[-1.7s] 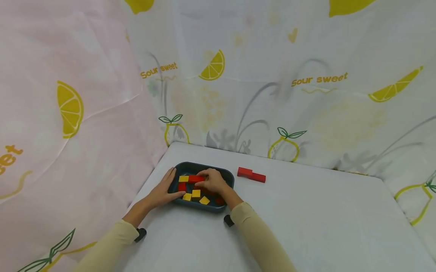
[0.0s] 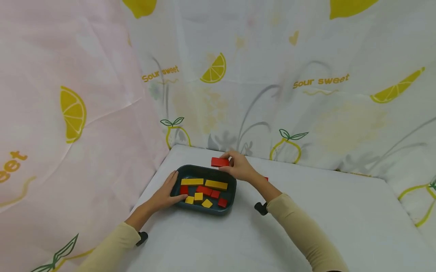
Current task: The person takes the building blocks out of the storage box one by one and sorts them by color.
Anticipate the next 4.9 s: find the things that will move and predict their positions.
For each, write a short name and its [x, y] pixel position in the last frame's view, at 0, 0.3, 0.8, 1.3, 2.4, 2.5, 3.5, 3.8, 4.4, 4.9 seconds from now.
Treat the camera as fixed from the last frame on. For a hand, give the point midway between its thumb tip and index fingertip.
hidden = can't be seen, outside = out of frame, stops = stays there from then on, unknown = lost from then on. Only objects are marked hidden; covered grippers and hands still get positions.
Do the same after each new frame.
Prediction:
red rectangular block: [220, 162] [238, 157] [262, 163] [277, 171] [278, 182] stops
right hand: [217, 165] [235, 159] [260, 165] [275, 174] [275, 185] [275, 186] [273, 185] stops

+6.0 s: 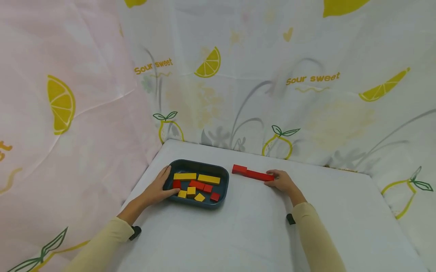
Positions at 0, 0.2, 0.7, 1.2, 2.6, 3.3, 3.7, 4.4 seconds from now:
right hand: [262, 178] [262, 178] [265, 174] [270, 159] [204, 166] [193, 175] [191, 182] [190, 187]

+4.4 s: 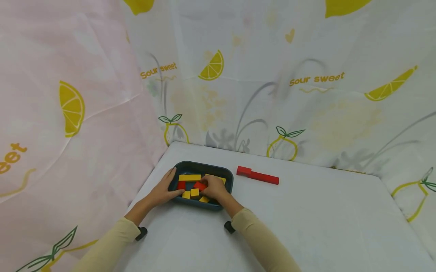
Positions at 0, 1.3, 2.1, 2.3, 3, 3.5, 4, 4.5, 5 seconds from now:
red rectangular block: [200, 186] [199, 182] [199, 181] [199, 180] [199, 179] [202, 178] [221, 172] [257, 168] [284, 174]
right hand: [195, 188] [192, 184] [191, 183] [191, 182] [189, 181] [192, 179] [211, 175] [247, 169] [276, 175]

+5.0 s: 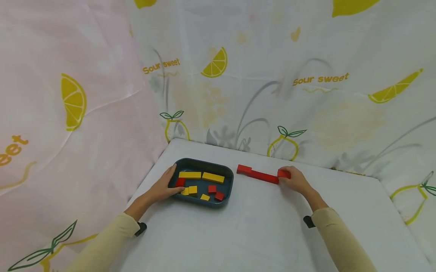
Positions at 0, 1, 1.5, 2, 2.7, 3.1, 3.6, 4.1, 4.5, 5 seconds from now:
red rectangular block: [284, 174] [285, 181] stops
right hand: [276, 175] [278, 183] [277, 183] [278, 182] [277, 184] [277, 183] stops

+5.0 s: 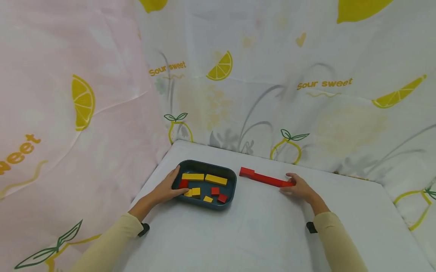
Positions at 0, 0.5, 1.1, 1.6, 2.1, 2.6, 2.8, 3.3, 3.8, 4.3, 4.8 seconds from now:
right hand: [280, 183] [270, 171] [221, 172] [196, 173] [180, 177] [179, 185] [179, 185] [179, 183] [178, 183] [178, 185] [179, 181]

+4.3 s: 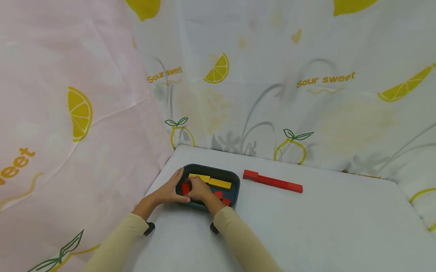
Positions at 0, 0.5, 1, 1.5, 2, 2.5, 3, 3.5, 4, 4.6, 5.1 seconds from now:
red rectangular block: [186, 188] [188, 185] [190, 181] [193, 179] [194, 181] [208, 180] [240, 173] [272, 173] [303, 178] [312, 188] [311, 189]
right hand: [181, 190] [182, 186] [183, 180] [184, 178] [186, 181] [198, 181] [231, 174] [264, 174] [295, 179] [306, 190] [304, 192]

